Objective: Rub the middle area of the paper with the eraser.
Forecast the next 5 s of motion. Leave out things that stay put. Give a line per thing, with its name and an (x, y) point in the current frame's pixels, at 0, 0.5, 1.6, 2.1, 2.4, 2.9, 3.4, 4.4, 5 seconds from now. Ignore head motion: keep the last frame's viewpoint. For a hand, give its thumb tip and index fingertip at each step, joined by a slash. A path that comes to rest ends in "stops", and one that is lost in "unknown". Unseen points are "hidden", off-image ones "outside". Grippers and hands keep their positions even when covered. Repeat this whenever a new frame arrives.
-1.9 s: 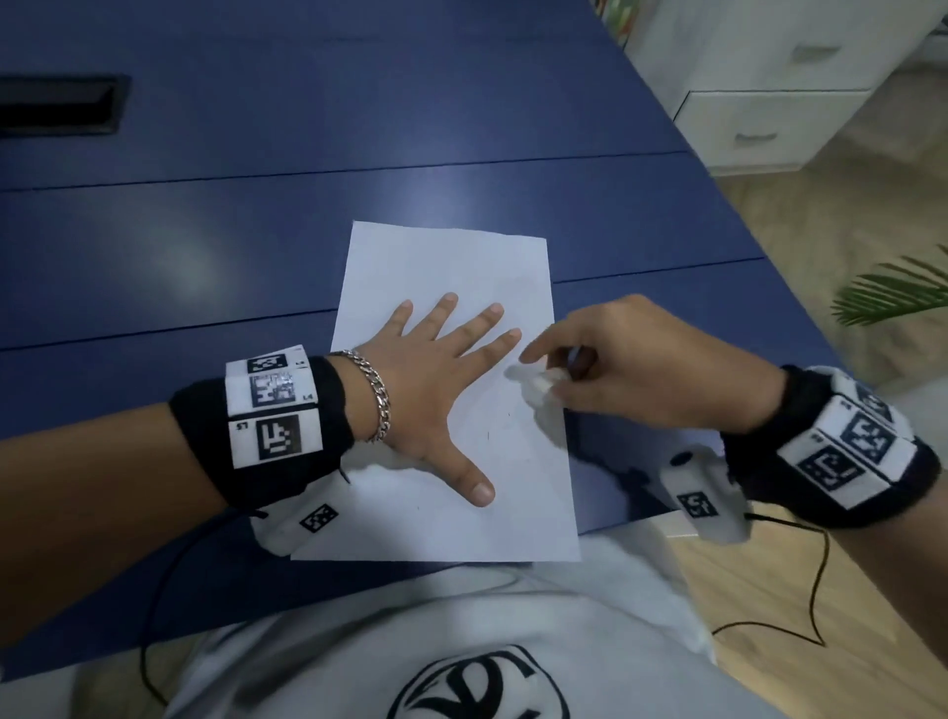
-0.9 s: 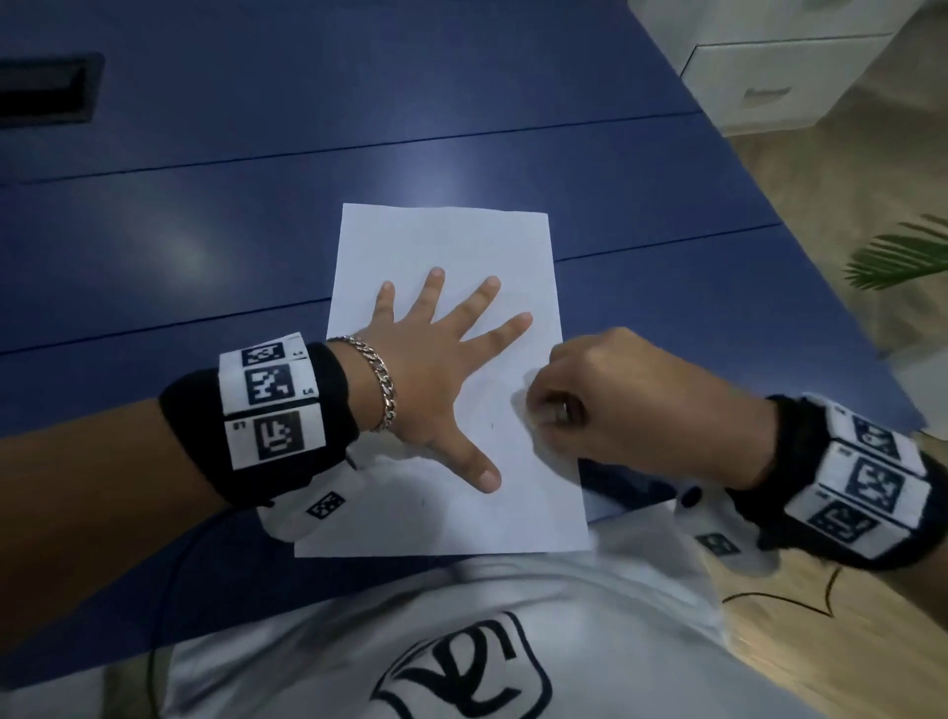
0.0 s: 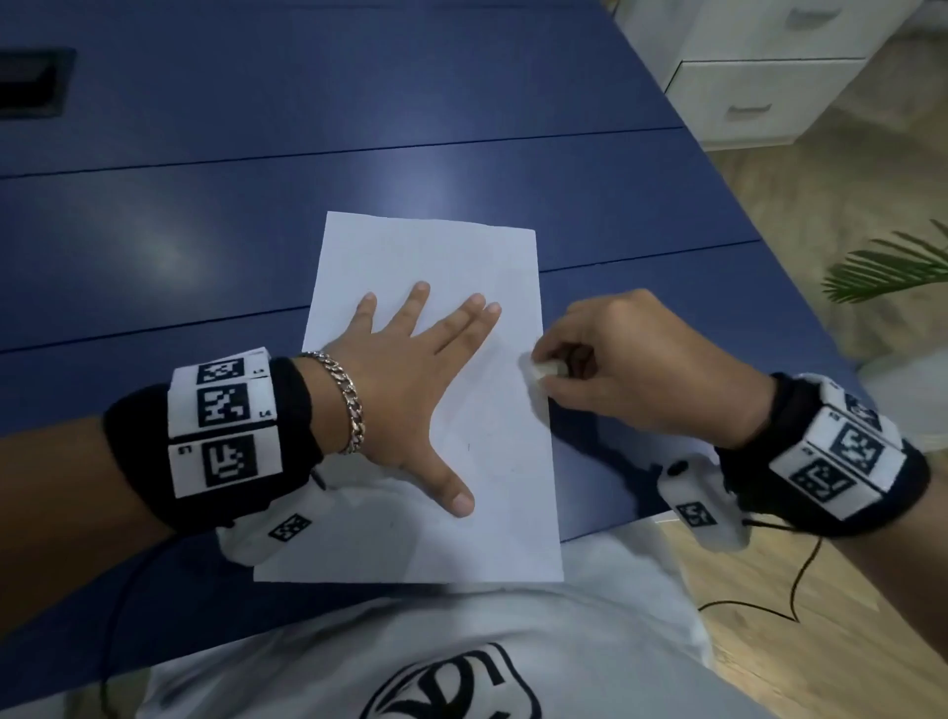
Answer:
small white eraser: (547, 369) (518, 356) (508, 338) (485, 379) (492, 393) (515, 351) (555, 337) (526, 429) (502, 368)
left hand: (469, 516)/(490, 308) (461, 496)/(495, 318) (465, 493)/(486, 302) (464, 493)/(479, 301) (465, 493)/(477, 301) (467, 493)/(479, 300) (457, 491)/(478, 298) (485, 492)/(504, 310) (485, 492)/(503, 311)
right hand: (547, 378)/(541, 370) (524, 359)/(521, 369) (521, 344)/(526, 354) (501, 387)/(512, 396) (507, 410)/(520, 413) (525, 364)/(530, 371) (560, 345)/(551, 332) (535, 439)/(532, 432) (520, 378)/(519, 386)

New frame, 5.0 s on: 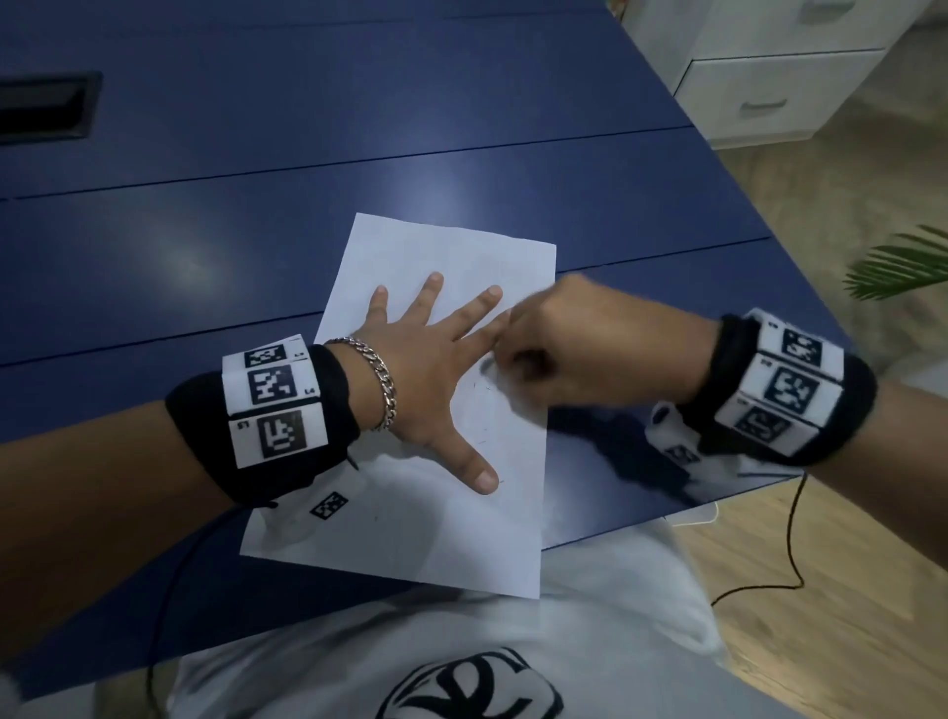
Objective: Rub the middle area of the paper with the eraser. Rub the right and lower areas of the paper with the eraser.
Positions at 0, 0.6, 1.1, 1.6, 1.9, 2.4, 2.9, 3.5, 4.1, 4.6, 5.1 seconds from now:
white sheet of paper: (427, 388) (427, 387) (425, 389) (429, 390) (430, 381) (419, 365) (421, 372) (408, 369) (408, 384) stops
small white eraser: (508, 369) (530, 357) (525, 420) (656, 333) (515, 487) (574, 395) (515, 392) (505, 418) (529, 433) (539, 429) (546, 421)
left hand: (492, 492)/(509, 313) (494, 493)/(511, 310) (492, 492)/(509, 312) (386, 336)/(409, 256) (332, 410)/(371, 314) (361, 467)/(365, 362) (457, 475)/(483, 331) (479, 482)/(484, 322) (456, 506)/(537, 342) stops
right hand: (525, 379)/(525, 387) (536, 367)/(547, 369) (537, 434)/(544, 426) (656, 346)/(653, 322) (521, 505)/(504, 484) (580, 403)/(570, 396) (521, 393)/(519, 395) (516, 425)/(521, 435) (537, 441)/(543, 454) (553, 435)/(561, 448) (556, 432)/(565, 443)

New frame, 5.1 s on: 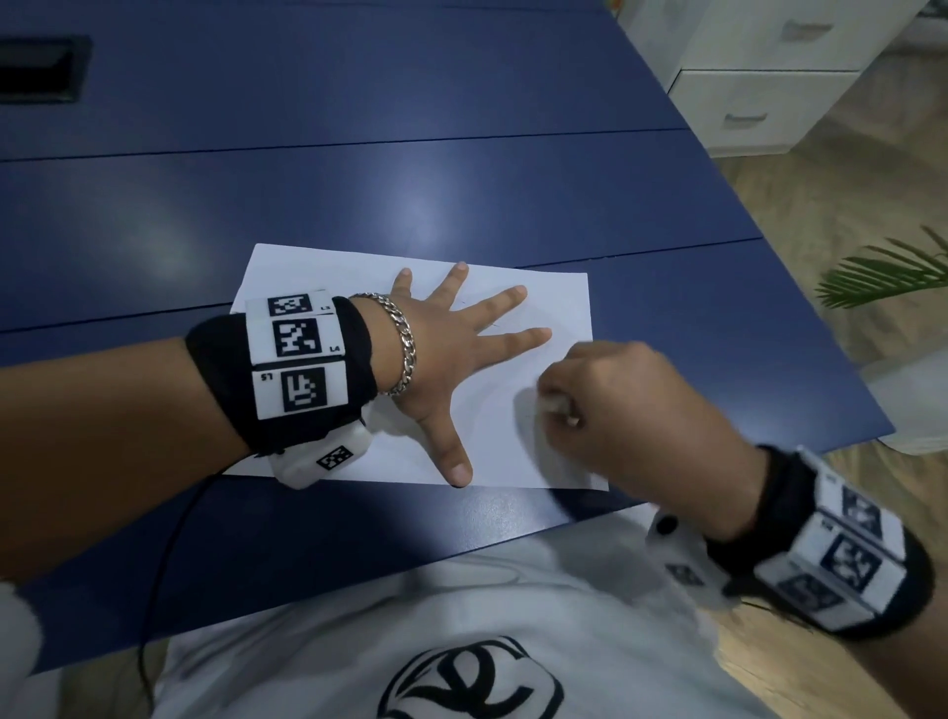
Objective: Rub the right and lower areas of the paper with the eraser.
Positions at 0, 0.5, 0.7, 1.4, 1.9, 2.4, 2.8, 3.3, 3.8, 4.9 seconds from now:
white sheet of paper: (415, 366) (415, 366) (419, 365) (434, 369) (432, 367) (433, 368) (451, 368) (475, 380) (476, 374) (472, 371)
small white eraser: (552, 403) (500, 476) (568, 378) (473, 367) (468, 432) (463, 371) (542, 370) (525, 418) (458, 426) (487, 377)
left hand: (457, 486)/(542, 328) (458, 486)/(542, 326) (449, 485)/(516, 296) (442, 482)/(465, 307) (443, 480)/(464, 307) (442, 482)/(464, 312) (406, 475)/(463, 302) (401, 411)/(435, 283) (421, 491)/(461, 315) (426, 492)/(470, 319)
right hand: (562, 414)/(571, 424) (515, 492)/(517, 501) (574, 397)/(565, 400) (489, 369)/(503, 380) (489, 449)/(494, 449) (479, 380)/(476, 390) (551, 377)/(543, 383) (529, 434)/(517, 430) (475, 430)/(498, 441) (505, 385)/(519, 394)

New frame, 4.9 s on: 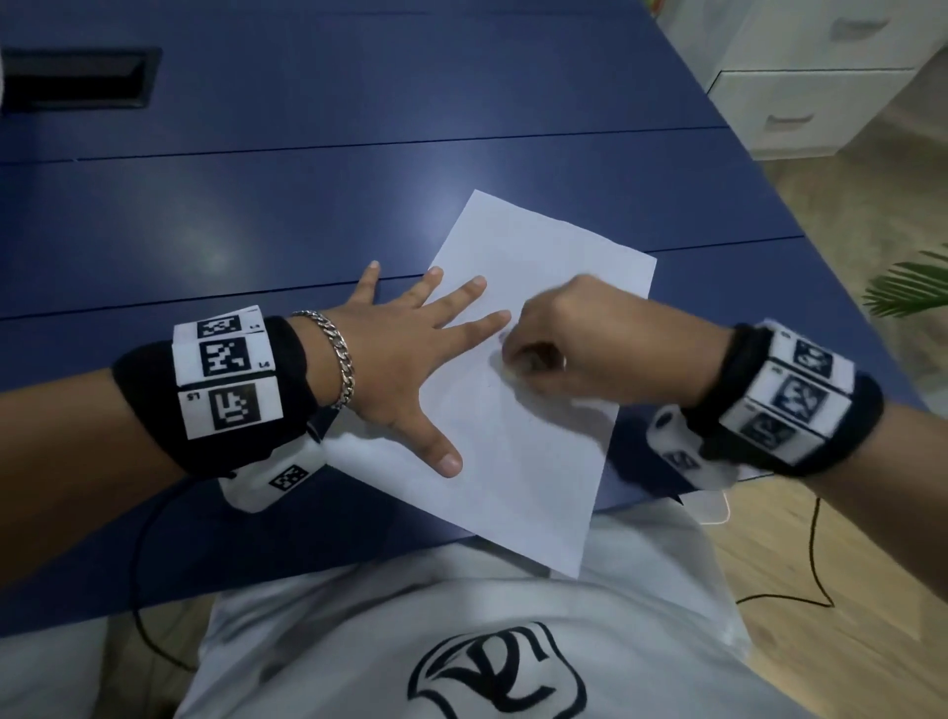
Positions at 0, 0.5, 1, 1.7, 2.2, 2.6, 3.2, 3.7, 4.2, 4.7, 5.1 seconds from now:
white sheet of paper: (504, 360) (502, 356) (494, 363) (496, 369) (492, 376) (490, 372) (496, 387) (494, 386) (493, 375) (502, 376) (503, 374)
small white eraser: (518, 365) (521, 396) (657, 402) (604, 410) (579, 372) (609, 388) (562, 369) (554, 391) (575, 379) (533, 359) (530, 348)
left hand: (457, 475)/(502, 310) (462, 474)/(500, 310) (460, 396)/(469, 282) (513, 451)/(525, 305) (560, 467)/(560, 299) (559, 468)/(560, 300) (527, 476)/(528, 314) (523, 490)/(529, 314) (466, 466)/(481, 280) (497, 467)/(517, 298) (497, 467)/(517, 298)
right hand: (537, 373)/(549, 383) (541, 403)/(555, 413) (653, 414)/(655, 407) (611, 419)/(603, 408) (601, 371)/(611, 387) (614, 390)/(616, 395) (572, 370)/(572, 378) (566, 391)/(576, 405) (574, 383)/(575, 382) (543, 358)/(556, 365) (544, 359)/(555, 368)

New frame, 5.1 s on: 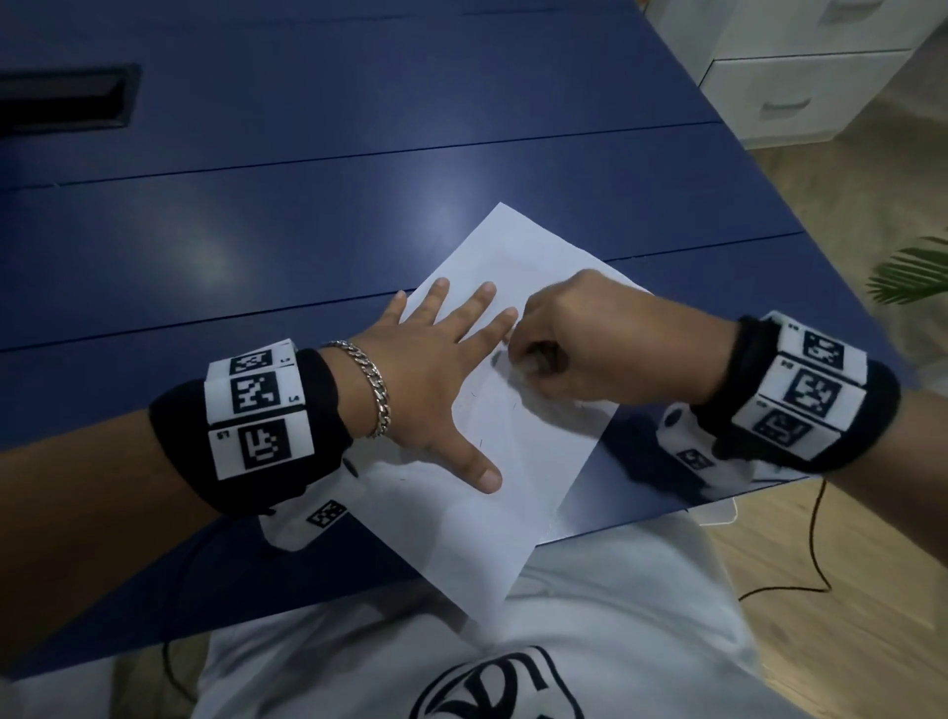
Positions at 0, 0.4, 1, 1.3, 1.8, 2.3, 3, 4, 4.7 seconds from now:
white sheet of paper: (498, 390) (499, 387) (494, 387) (498, 390) (499, 384) (512, 371) (512, 369) (514, 397) (524, 404)
small white eraser: (524, 363) (515, 389) (543, 378) (565, 395) (576, 452) (606, 441) (456, 411) (532, 443) (431, 431)
left hand: (495, 488)/(510, 309) (496, 486)/(503, 302) (505, 484)/(504, 300) (503, 484)/(509, 291) (370, 433)/(412, 300) (398, 487)/(419, 333) (432, 509)/(425, 315) (422, 484)/(401, 287) (431, 522)/(412, 317)
right hand: (539, 375)/(551, 383) (530, 397)/(547, 405) (558, 383)/(562, 390) (574, 409)/(561, 402) (582, 474)/(562, 443) (613, 457)/(597, 446) (464, 421)/(479, 429) (539, 456)/(537, 462) (448, 427)/(462, 432)

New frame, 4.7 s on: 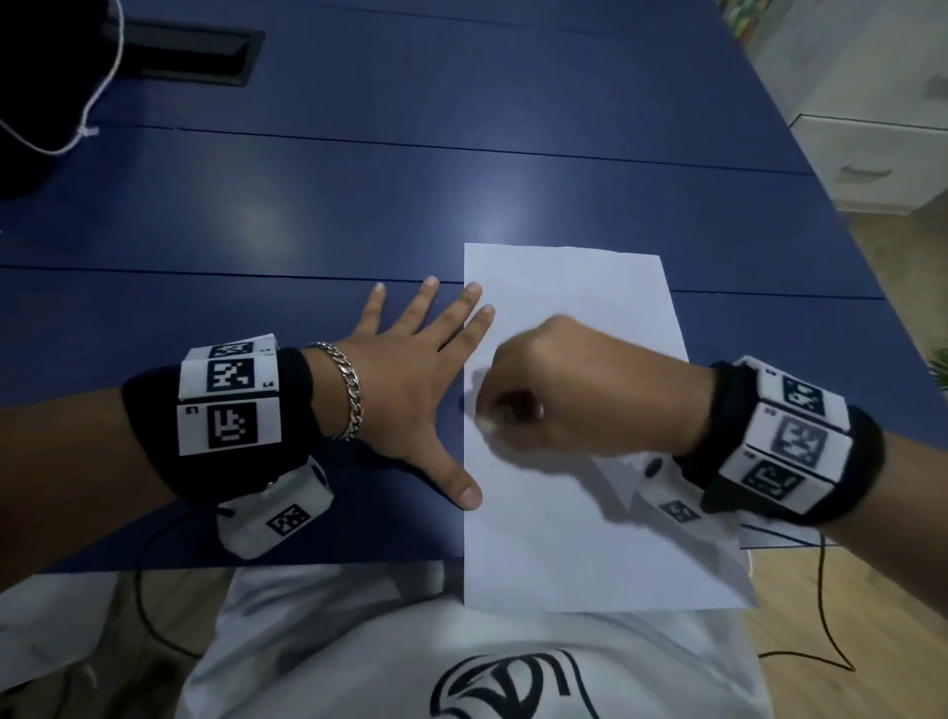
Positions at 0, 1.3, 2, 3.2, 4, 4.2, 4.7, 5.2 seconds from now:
white sheet of paper: (584, 414) (583, 414) (582, 422) (579, 419) (608, 443) (607, 443) (605, 444) (580, 409)
small white eraser: (492, 421) (601, 456) (488, 413) (576, 452) (525, 374) (503, 359) (532, 398) (667, 463)
left hand: (477, 508)/(485, 310) (479, 442)/(474, 301) (486, 476)/(474, 292) (487, 470)/(472, 291) (478, 419)/(506, 291) (477, 418)/(505, 291) (474, 419)/(505, 290) (462, 353)/(444, 247)
right hand: (510, 420)/(520, 428) (605, 464)/(608, 472) (505, 414)/(517, 417) (587, 466)/(581, 470) (536, 378)/(529, 370) (517, 360)/(530, 366) (550, 405)/(545, 401) (668, 491)/(666, 483)

